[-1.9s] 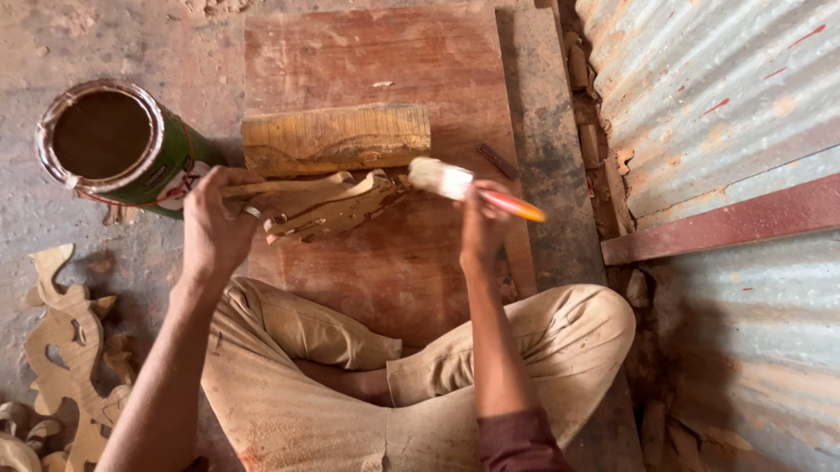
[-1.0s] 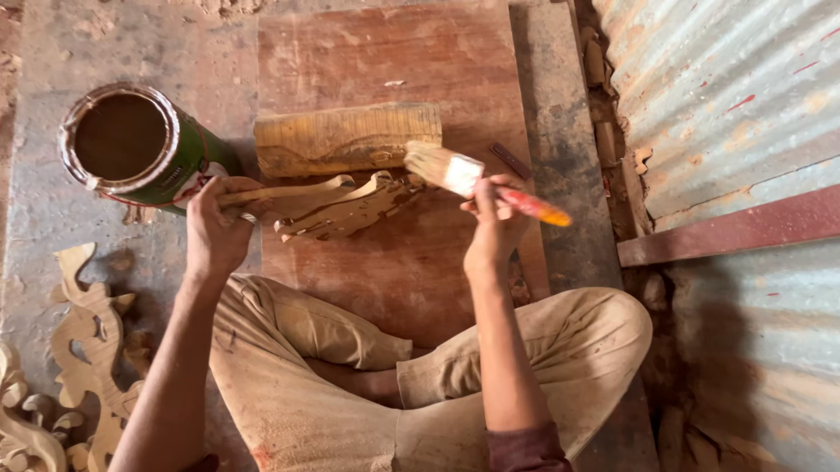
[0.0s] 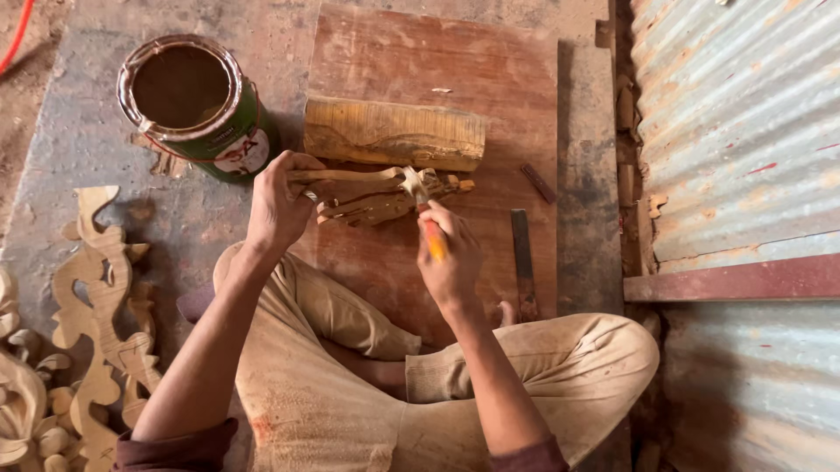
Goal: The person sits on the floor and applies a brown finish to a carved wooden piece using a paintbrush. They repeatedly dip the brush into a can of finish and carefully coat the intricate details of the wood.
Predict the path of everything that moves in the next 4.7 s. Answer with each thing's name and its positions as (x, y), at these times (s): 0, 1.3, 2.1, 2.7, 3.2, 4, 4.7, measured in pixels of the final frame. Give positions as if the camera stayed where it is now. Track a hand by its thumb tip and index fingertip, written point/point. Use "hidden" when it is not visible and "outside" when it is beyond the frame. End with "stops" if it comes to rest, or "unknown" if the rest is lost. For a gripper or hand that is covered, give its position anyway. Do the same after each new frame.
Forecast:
paintbrush with red-orange handle: (425, 212) (521, 195) (453, 196) (495, 191) (481, 195) (460, 221) (411, 211)
left hand: (330, 189)/(318, 171) (326, 187)/(318, 162) (315, 201)/(314, 171) (319, 200)/(312, 171) (323, 199)/(315, 173) (327, 199)/(323, 173) (331, 201)/(321, 179)
right hand: (423, 222)/(427, 217) (518, 190)/(522, 188) (444, 205)/(452, 199) (487, 191)/(497, 189) (484, 198)/(493, 195) (464, 212)/(460, 214) (419, 214)/(424, 210)

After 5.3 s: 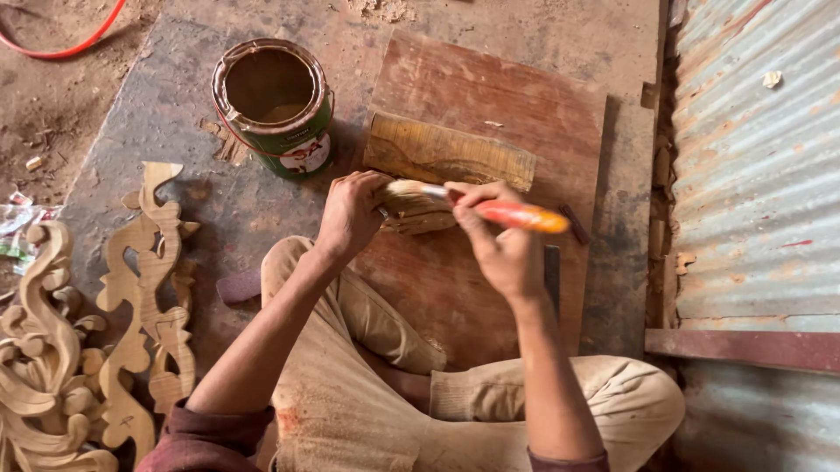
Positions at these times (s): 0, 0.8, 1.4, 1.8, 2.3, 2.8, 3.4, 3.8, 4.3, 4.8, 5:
paintbrush with red-orange handle: (470, 205) (540, 221) (571, 262) (572, 267) (526, 258) (550, 270) (546, 274) (546, 277) (549, 280) (547, 279) (554, 276)
small carved wooden leaf ornament: (420, 210) (433, 206) (441, 217) (441, 217) (443, 217) (439, 224) (418, 243) (420, 238) (427, 222) (417, 231) (430, 229)
left hand: (388, 207)/(395, 184) (399, 206)/(400, 181) (411, 231)/(418, 219) (406, 227)/(415, 206) (412, 225)/(417, 207) (393, 251)/(407, 235) (350, 296)/(355, 281) (349, 268)/(355, 271) (356, 226)/(360, 226) (348, 233)/(343, 219) (388, 238)/(378, 210)
right hand: (458, 214)/(464, 210) (534, 222)/(538, 220) (567, 269)/(580, 266) (564, 269)/(571, 264) (523, 266)/(529, 263) (546, 274)/(554, 269) (539, 279)/(548, 276) (542, 281)/(549, 278) (543, 282)/(552, 277) (539, 280)/(549, 276) (549, 277)/(559, 275)

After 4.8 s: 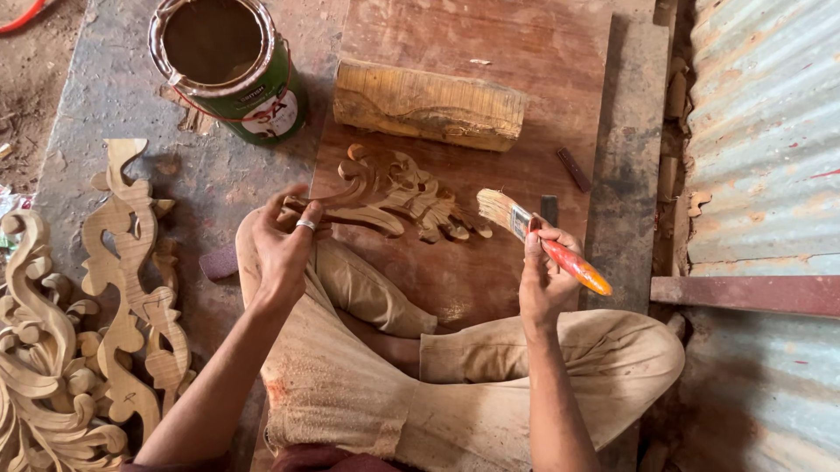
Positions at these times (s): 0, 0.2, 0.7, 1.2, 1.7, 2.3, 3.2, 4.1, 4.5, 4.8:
paintbrush with red-orange handle: (541, 237) (549, 233) (544, 249) (431, 232) (429, 232) (466, 232) (451, 242) (457, 252) (467, 250) (510, 253)
small carved wooden leaf ornament: (394, 195) (402, 193) (424, 179) (406, 172) (404, 175) (409, 184) (408, 185) (418, 192) stops
left hand: (315, 205)/(310, 190) (355, 208)/(342, 176) (385, 152)/(377, 134) (327, 166)/(320, 155) (350, 178)/(339, 164) (363, 184)/(349, 168) (368, 196)/(350, 174) (375, 199)/(357, 173) (379, 201)/(359, 175) (369, 186)/(356, 169)
right hand: (532, 239)/(543, 234) (544, 235)/(555, 231) (538, 250)/(552, 249) (423, 233)/(425, 228) (428, 237)/(430, 236) (455, 236)/(460, 233) (450, 244)/(453, 242) (450, 249)/(446, 239) (463, 242)/(466, 232) (503, 244)/(509, 245)

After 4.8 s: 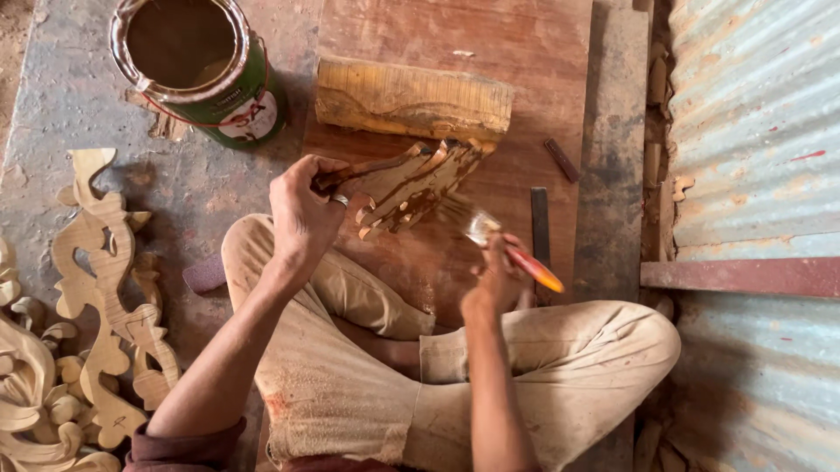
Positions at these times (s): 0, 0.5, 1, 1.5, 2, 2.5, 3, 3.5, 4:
paintbrush with red-orange handle: (501, 243) (463, 240) (456, 240) (456, 238) (487, 232) (472, 242) (556, 272) (533, 273) (504, 263)
small carved wooden leaf ornament: (408, 182) (407, 179) (405, 180) (407, 186) (411, 180) (409, 189) (420, 195) (418, 199) (407, 186)
left hand: (355, 184)/(340, 167) (359, 192)/(343, 171) (360, 190)/(346, 172) (369, 197)/(349, 172) (369, 198)/(350, 177) (374, 194)/(361, 176) (340, 249)/(355, 221) (351, 243)/(353, 238) (273, 189)/(302, 165)
right hand: (493, 234)/(499, 234) (460, 240)/(466, 244) (453, 238)/(460, 236) (448, 236)/(449, 229) (478, 233)/(485, 233) (470, 235)/(479, 234) (551, 268)/(559, 269) (528, 268)/(540, 265) (495, 262)/(505, 256)

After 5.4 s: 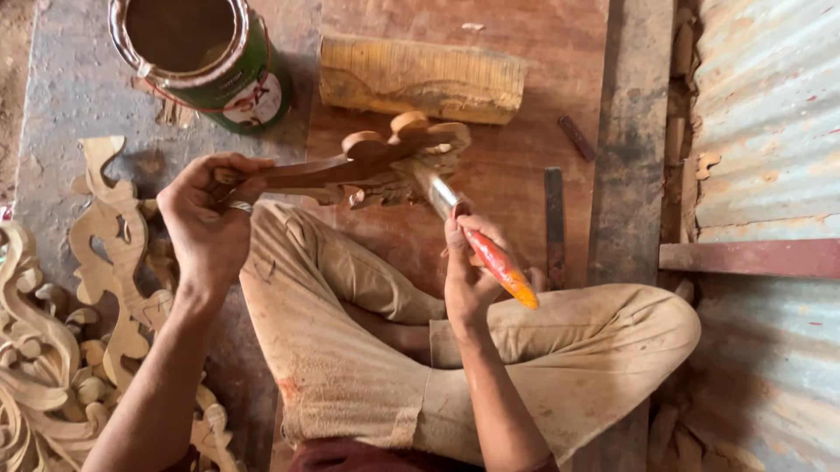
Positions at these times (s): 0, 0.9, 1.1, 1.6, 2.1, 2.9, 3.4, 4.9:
paintbrush with red-orange handle: (466, 227) (505, 223) (495, 229) (520, 220) (487, 220) (472, 222) (473, 218) (510, 223)
small carved wooden leaf ornament: (367, 168) (386, 179) (384, 179) (393, 175) (396, 177) (398, 179) (396, 186) (383, 174)
left hand: (261, 180)/(255, 163) (297, 194)/(295, 175) (298, 191)/(294, 172) (305, 191)/(304, 168) (322, 196)/(320, 173) (338, 206)/(333, 182) (345, 229)/(344, 187) (316, 203)/(305, 174)
right hand: (447, 224)/(457, 218) (492, 217)/(501, 215) (482, 227)/(493, 221) (504, 215)/(514, 210) (478, 224)/(475, 217) (466, 232)/(466, 215) (470, 221)/(461, 203) (495, 224)/(501, 221)

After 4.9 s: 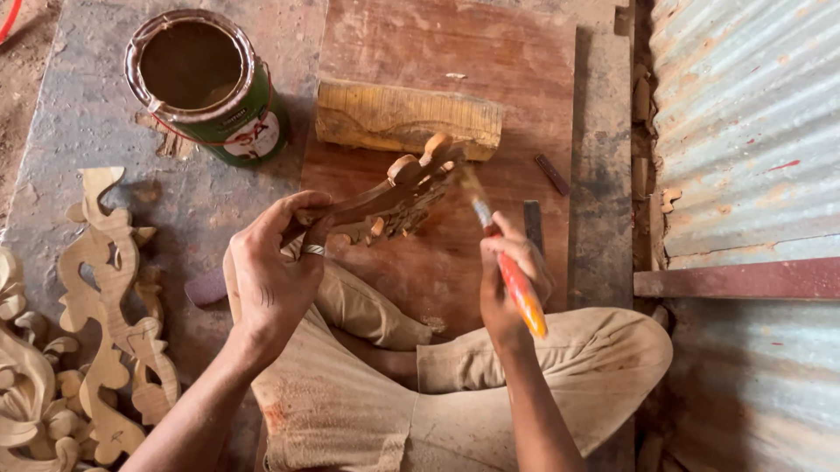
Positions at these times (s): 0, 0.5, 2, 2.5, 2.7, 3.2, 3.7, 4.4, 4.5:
paintbrush with red-orange handle: (499, 245) (493, 240) (394, 226) (370, 223) (357, 219) (412, 236) (362, 219) (412, 220) (435, 226)
small carved wooden leaf ornament: (391, 199) (362, 183) (427, 205) (430, 203) (433, 204) (425, 203) (435, 212) (423, 198) (419, 207)
left hand: (330, 223)/(323, 196) (290, 201)/(287, 184) (307, 203)/(341, 218) (312, 204)/(351, 215) (309, 206)/(354, 214) (315, 209)/(354, 216) (321, 206)/(356, 217) stops
right hand: (486, 246)/(491, 243) (481, 244)/(489, 238) (386, 224)/(388, 219) (366, 223)/(366, 214) (353, 221)/(355, 216) (404, 241)/(405, 238) (361, 220)/(363, 215) (411, 225)/(411, 222) (435, 227)/(430, 219)

